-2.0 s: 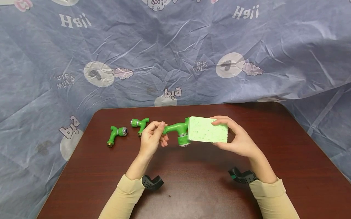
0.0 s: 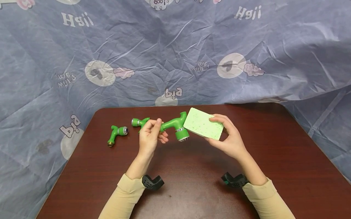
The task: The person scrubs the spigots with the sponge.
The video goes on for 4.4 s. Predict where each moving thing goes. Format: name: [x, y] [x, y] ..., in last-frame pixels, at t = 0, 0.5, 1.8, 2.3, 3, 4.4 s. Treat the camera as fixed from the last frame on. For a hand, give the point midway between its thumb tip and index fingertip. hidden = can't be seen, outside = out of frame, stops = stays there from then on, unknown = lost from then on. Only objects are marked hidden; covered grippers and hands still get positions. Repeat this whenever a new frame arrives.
green spigot: [178, 124] [175, 122] [173, 119] [172, 117] [173, 115] [174, 120]
light green sponge: [203, 124] [208, 128] [193, 140] [190, 140] [192, 136] [193, 137]
left hand: [166, 123] [163, 121] [165, 124] [167, 124] [173, 125] [175, 128]
right hand: [214, 130] [217, 134] [202, 145] [199, 145] [201, 141] [202, 141]

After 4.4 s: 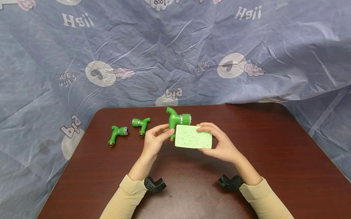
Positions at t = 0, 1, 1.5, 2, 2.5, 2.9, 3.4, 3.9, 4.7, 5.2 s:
green spigot: [175, 120] [177, 121] [173, 119] [174, 120] [179, 122] [180, 123] [179, 126] [178, 126] stops
light green sponge: [194, 137] [196, 139] [200, 135] [201, 135] [197, 139] stops
right hand: [202, 141] [205, 142] [209, 139] [211, 139] [207, 142] stops

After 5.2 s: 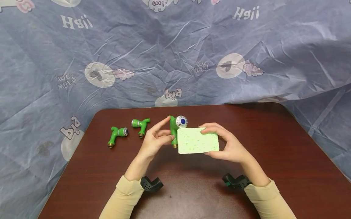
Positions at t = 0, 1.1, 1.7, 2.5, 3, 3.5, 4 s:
green spigot: [175, 127] [160, 119] [157, 123] [158, 126] stops
light green sponge: [198, 141] [207, 124] [212, 120] [217, 125] [217, 126] [219, 128] [219, 129]
left hand: [175, 127] [161, 123] [159, 125] [159, 129] stops
right hand: [208, 144] [216, 129] [220, 123] [223, 128] stops

